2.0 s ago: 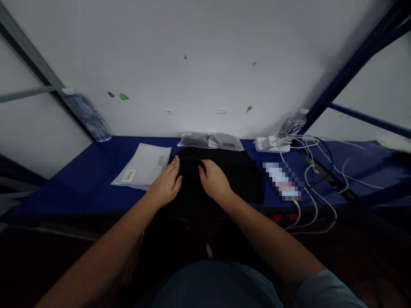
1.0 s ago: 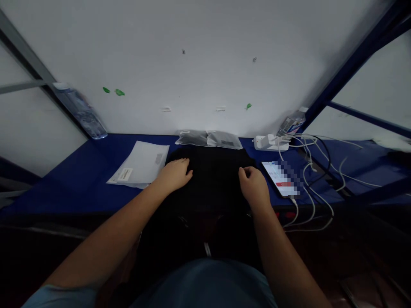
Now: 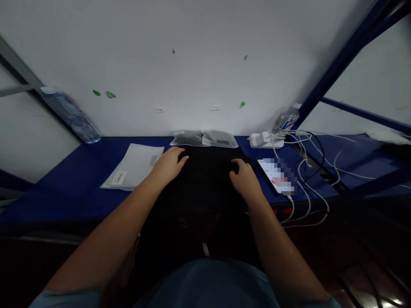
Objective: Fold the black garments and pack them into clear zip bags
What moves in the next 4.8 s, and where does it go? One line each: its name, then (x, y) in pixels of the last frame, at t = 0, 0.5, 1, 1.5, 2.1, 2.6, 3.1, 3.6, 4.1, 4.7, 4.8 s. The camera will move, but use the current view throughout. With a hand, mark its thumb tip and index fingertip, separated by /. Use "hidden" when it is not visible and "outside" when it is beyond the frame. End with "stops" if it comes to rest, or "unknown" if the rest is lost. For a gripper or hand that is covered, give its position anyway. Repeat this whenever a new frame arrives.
left hand: (187, 156)/(187, 150) (198, 158)/(198, 159) (182, 154)/(182, 151) (197, 171)/(196, 158) (194, 167)/(193, 157) (189, 163)/(190, 156) (184, 160)/(186, 158) (183, 166)/(186, 167) (179, 154)/(179, 155) (198, 169)/(193, 156) (198, 170)/(193, 157)
right hand: (233, 171)/(232, 161) (230, 166)/(229, 158) (223, 162)/(221, 153) (210, 172)/(213, 160) (249, 166)/(247, 153) (229, 163)/(227, 158) (235, 163)/(233, 161) (234, 175)/(232, 173) (228, 154)/(226, 154) (216, 170)/(217, 157) (216, 171)/(220, 157)

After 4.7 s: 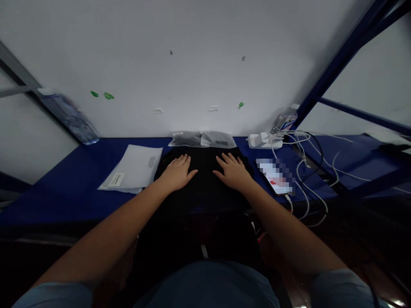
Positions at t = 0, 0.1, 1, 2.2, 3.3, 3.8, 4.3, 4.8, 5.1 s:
frosted clear zip bag: (218, 139) (218, 139) (218, 139) (220, 139) (197, 147) (189, 147) (190, 147) (201, 145) (205, 143)
left hand: (197, 170)/(192, 157) (197, 171)/(192, 158) (203, 173)/(196, 159) (214, 143)/(217, 141) (191, 155)/(195, 145) (211, 160)/(215, 152) (204, 157)/(210, 150) (194, 152)/(201, 146) (187, 149)/(192, 143)
right hand: (214, 172)/(216, 158) (215, 172)/(219, 158) (220, 174)/(224, 160) (208, 163)/(211, 153) (219, 157)/(218, 158) (216, 160)/(212, 162) (218, 156)/(215, 159) (224, 151)/(223, 154) (229, 148)/(228, 151)

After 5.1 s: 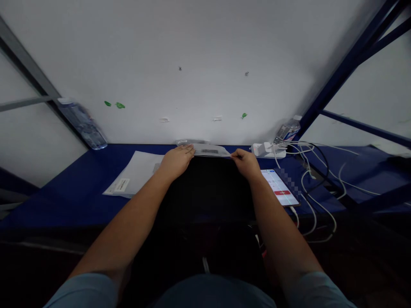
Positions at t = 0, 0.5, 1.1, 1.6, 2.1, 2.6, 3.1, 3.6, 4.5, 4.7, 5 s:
black garment: hidden hidden (212, 165) (208, 165) (208, 169) (208, 171) (201, 175) (197, 175) (198, 177) (204, 179) (203, 178)
frosted clear zip bag: (209, 151) (211, 151) (210, 159) (209, 157) (209, 159) (208, 159) (198, 154) (148, 170) stops
left hand: (191, 156)/(196, 150) (192, 155)/(197, 150) (191, 166)/(202, 154) (195, 165)/(203, 154) (196, 165)/(206, 157) (192, 165)/(204, 154) (179, 155)/(189, 145) (132, 180)/(136, 166) (186, 175)/(191, 165) (199, 184)/(200, 172) (193, 182)/(199, 170)
right hand: (232, 157)/(231, 159) (232, 156)/(234, 155) (232, 164)/(229, 157) (212, 168)/(206, 159) (211, 168)/(203, 157) (221, 171)/(204, 162) (224, 177)/(203, 173) (218, 184)/(196, 188) (203, 194)/(204, 173) (212, 194)/(211, 172) (211, 193)/(210, 173)

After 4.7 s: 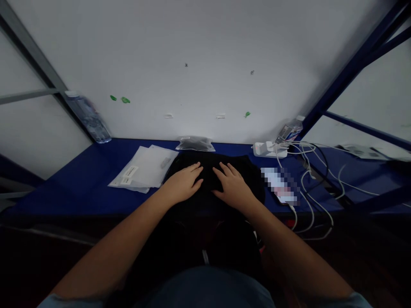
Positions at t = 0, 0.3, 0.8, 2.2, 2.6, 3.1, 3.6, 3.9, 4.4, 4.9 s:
black garment: (207, 175) (206, 174) (212, 173) (208, 172) (222, 177) (226, 178) (226, 178) (220, 178) (229, 168) (226, 179)
left hand: (202, 180)/(203, 168) (196, 178)/(201, 166) (198, 165)/(211, 157) (204, 164)/(199, 155) (214, 195)/(219, 174) (219, 176)/(227, 172) (202, 179)/(221, 177) (181, 180)/(205, 179) (210, 163)/(233, 151) (198, 182)/(226, 179)
right hand: (214, 190)/(213, 169) (213, 188)/(212, 169) (230, 183)/(218, 168) (211, 179)/(209, 164) (228, 167)/(233, 164) (226, 168)/(227, 169) (239, 168)/(239, 165) (233, 173)/(232, 168) (244, 170)/(243, 163) (236, 176)/(234, 170)

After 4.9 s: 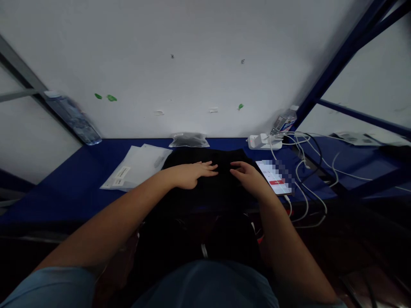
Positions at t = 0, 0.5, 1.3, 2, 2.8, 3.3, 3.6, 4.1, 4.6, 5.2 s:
black garment: (220, 175) (228, 177) (202, 176) (211, 177) (209, 177) (208, 176) stops
left hand: (192, 179)/(220, 175) (231, 184)/(229, 166) (173, 172)/(176, 160) (191, 173)/(188, 155) (200, 177)/(201, 163) (192, 167)/(193, 162) (164, 171)/(158, 156) (186, 184)/(186, 169) (179, 181)/(184, 172) (180, 174)/(181, 169)
right hand: (230, 171)/(229, 165) (238, 172)/(233, 166) (228, 176)/(224, 172) (246, 170)/(243, 166) (222, 174)/(224, 160) (222, 174)/(223, 162) (222, 175)/(221, 163) (221, 179)/(220, 165) (233, 175)/(229, 164) (231, 183)/(227, 167)

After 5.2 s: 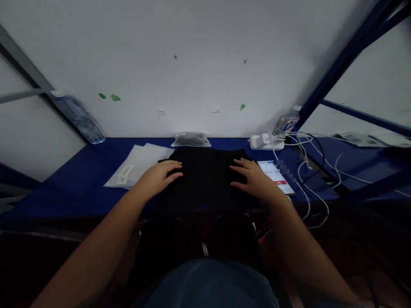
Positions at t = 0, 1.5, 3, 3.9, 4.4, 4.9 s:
left hand: (182, 173)/(183, 168) (190, 172)/(194, 165) (198, 170)/(201, 162) (188, 176)/(194, 171) (183, 198)/(195, 192) (202, 173)/(198, 156)
right hand: (232, 183)/(228, 167) (230, 187)/(224, 179) (237, 155)/(242, 139) (233, 179)/(226, 174) (243, 196)/(232, 194) (220, 169)/(219, 154)

